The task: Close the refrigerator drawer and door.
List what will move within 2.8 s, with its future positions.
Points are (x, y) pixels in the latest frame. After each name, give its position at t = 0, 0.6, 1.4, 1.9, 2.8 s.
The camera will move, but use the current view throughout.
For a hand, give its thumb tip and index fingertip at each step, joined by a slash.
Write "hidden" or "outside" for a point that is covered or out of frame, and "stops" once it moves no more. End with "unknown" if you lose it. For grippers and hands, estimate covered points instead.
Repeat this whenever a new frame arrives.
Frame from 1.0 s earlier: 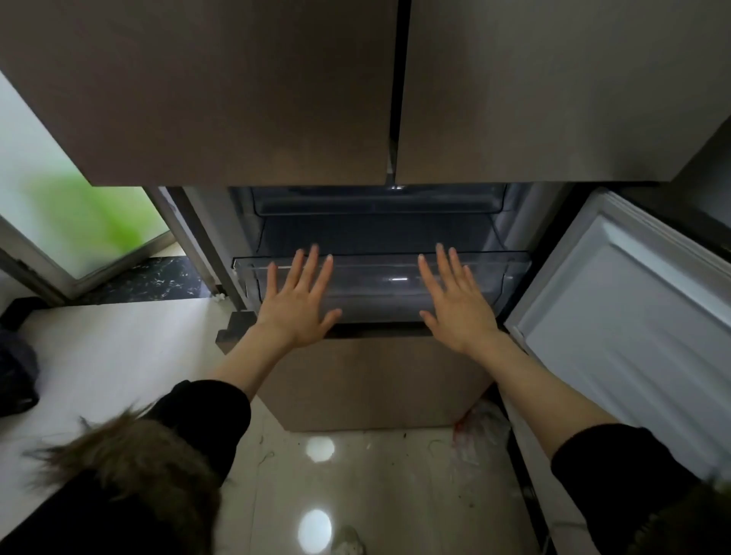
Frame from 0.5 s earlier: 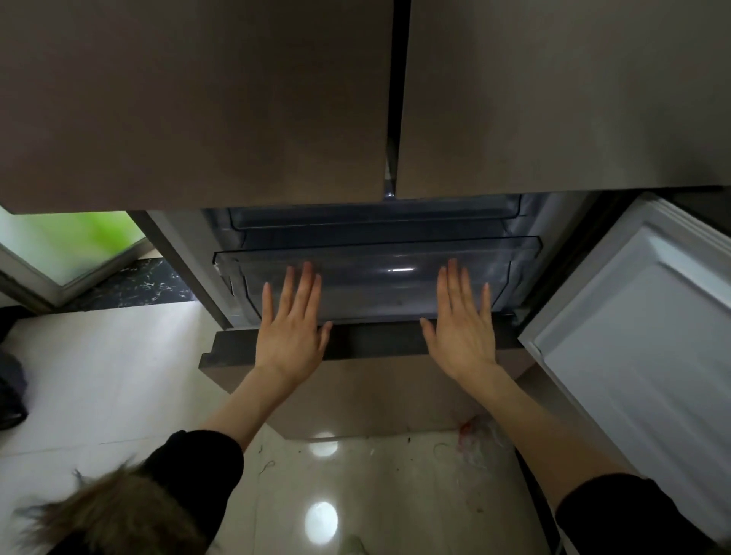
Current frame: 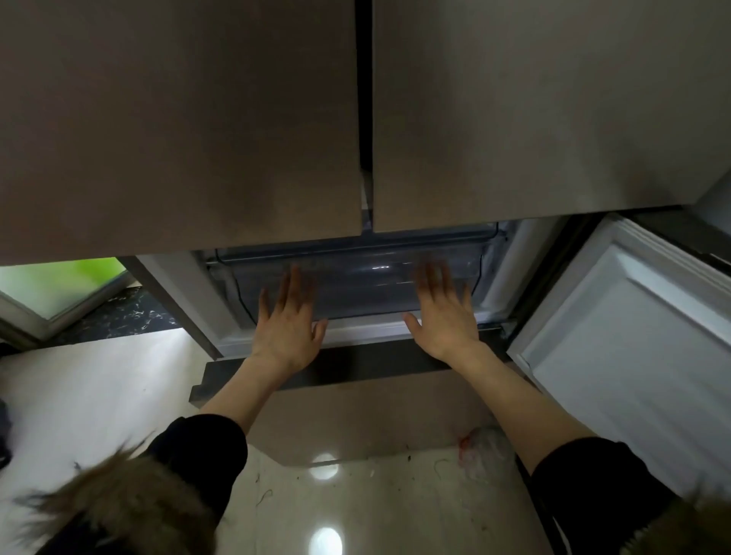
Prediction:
brown refrigerator door with white lining: (645, 360) (645, 360) (729, 548) (502, 538) (392, 345)
left hand: (327, 314)/(311, 267) outside outside outside (52, 353)/(9, 252)
right hand: (402, 310)/(418, 260) outside unknown

